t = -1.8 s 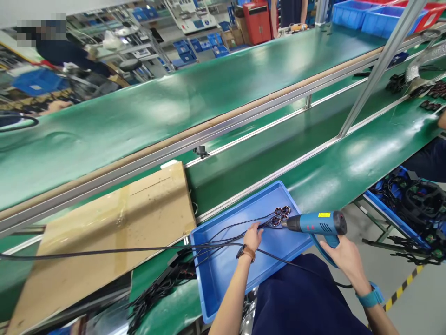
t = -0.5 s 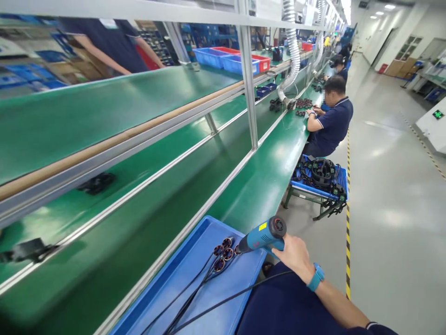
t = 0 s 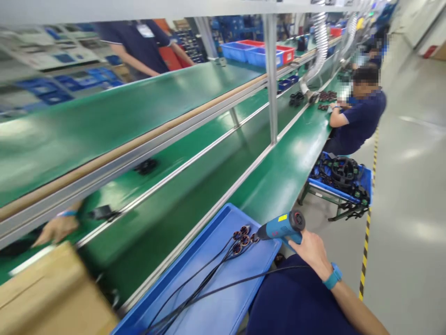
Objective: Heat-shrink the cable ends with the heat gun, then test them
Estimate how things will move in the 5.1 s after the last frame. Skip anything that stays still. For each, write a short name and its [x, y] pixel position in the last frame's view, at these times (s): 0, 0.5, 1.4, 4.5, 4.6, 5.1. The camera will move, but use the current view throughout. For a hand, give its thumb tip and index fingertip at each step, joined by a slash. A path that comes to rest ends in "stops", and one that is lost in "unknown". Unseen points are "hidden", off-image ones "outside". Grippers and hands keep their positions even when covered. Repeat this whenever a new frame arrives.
blue heat gun: [282, 227] [280, 227] [283, 226] [269, 225] stops
right hand: [293, 242]/[296, 232] [288, 242]/[294, 234] [290, 241]/[296, 229] [275, 239]/[283, 229] stops

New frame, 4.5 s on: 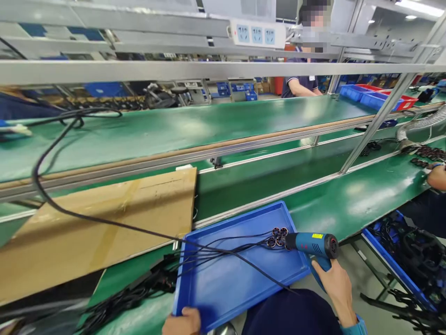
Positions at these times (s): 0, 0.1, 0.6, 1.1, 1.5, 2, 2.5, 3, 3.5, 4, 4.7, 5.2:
blue heat gun: [315, 245] [315, 245] [312, 244] [316, 239] [316, 240] [315, 240] [314, 241] [309, 235] [308, 233] [308, 233] [308, 234] [304, 240]
right hand: [317, 262]/[325, 258] [316, 261]/[325, 258] [314, 259]/[325, 256] [316, 255]/[327, 253] [315, 256]/[326, 254] [314, 257]/[325, 254] [314, 257]/[324, 254] [311, 250]/[321, 247] [307, 248]/[318, 245] [307, 249]/[319, 245] [308, 249]/[318, 246] [305, 256]/[314, 249]

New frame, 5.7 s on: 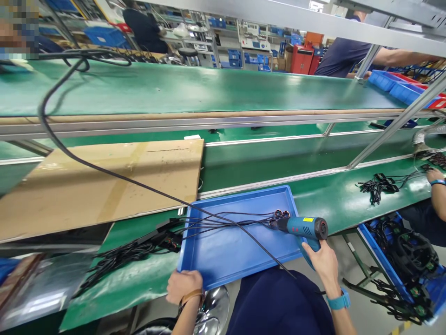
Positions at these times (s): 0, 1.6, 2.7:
right hand: [306, 243]/[314, 237] [299, 239]/[309, 229] [313, 241]/[322, 240]

